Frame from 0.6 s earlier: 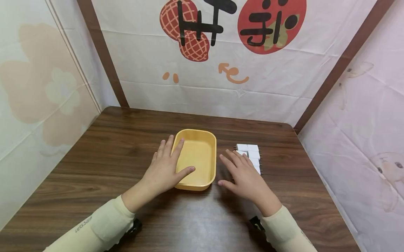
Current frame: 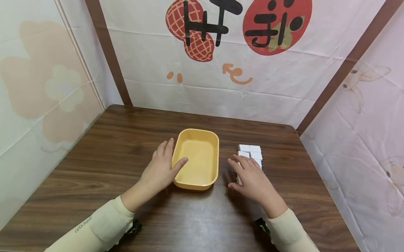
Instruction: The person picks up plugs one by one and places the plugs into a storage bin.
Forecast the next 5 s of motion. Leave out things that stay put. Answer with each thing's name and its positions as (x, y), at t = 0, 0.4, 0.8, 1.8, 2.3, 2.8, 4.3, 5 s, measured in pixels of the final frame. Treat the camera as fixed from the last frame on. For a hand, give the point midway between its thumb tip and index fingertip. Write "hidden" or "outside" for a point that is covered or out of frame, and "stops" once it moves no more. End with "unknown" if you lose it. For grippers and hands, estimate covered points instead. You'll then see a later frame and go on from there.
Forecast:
white plug adapter: (240, 180) (240, 180) (240, 180) (242, 180) (242, 181) (240, 182) (240, 180) (235, 171)
left hand: (171, 149) (168, 150) (168, 154) (168, 161) stops
right hand: (220, 171) (227, 173) (231, 177) (233, 180) (233, 181) (232, 181) (232, 180) (225, 172)

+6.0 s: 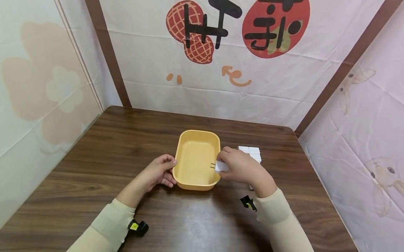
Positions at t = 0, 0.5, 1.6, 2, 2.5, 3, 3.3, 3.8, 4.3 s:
white plug adapter: (222, 167) (212, 163) (199, 168) (194, 170) (189, 172) (187, 174) (187, 175) stops
right hand: (211, 168) (202, 163) (189, 167) (184, 170) (180, 172) (176, 175) stops

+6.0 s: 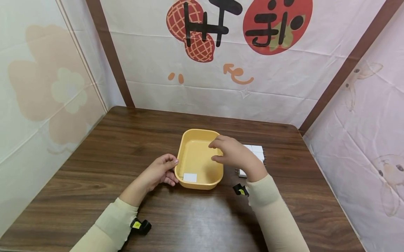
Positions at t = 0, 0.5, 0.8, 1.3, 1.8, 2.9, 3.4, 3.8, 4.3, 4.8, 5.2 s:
right hand: (202, 153) (219, 158) (229, 165) (234, 171) stops

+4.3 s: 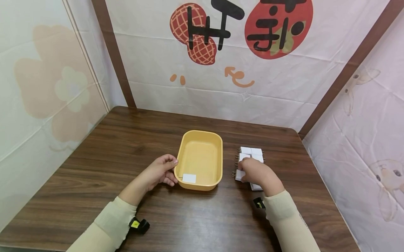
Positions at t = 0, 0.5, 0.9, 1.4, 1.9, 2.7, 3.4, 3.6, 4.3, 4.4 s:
white plug adapter: (241, 175) (240, 175) (239, 174) (238, 170) (237, 167) (221, 160) (210, 158) (207, 158) (201, 161) (199, 162)
right hand: (234, 176) (234, 176) (233, 175) (230, 171) (230, 168) (213, 162) (202, 159) (200, 159) (193, 161) (191, 163)

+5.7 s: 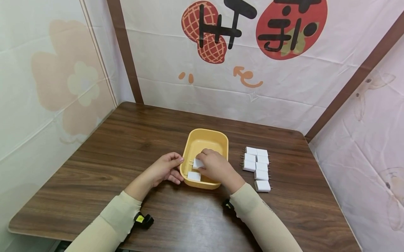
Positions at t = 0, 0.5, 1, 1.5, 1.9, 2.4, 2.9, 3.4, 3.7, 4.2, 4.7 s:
right hand: (190, 164) (189, 165) (188, 167) (188, 167) (188, 167) (193, 161) (208, 150) (224, 149) (231, 155) (237, 162) (238, 165)

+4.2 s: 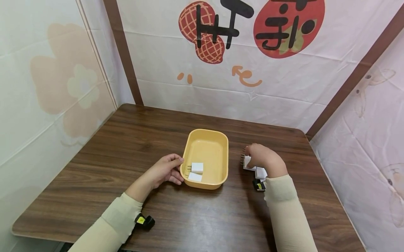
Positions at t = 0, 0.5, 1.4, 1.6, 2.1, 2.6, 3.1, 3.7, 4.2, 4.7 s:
white plug adapter: (248, 166) (248, 166) (246, 166) (245, 166) (244, 167) (244, 167) (243, 166) (241, 163) (240, 160) (240, 158)

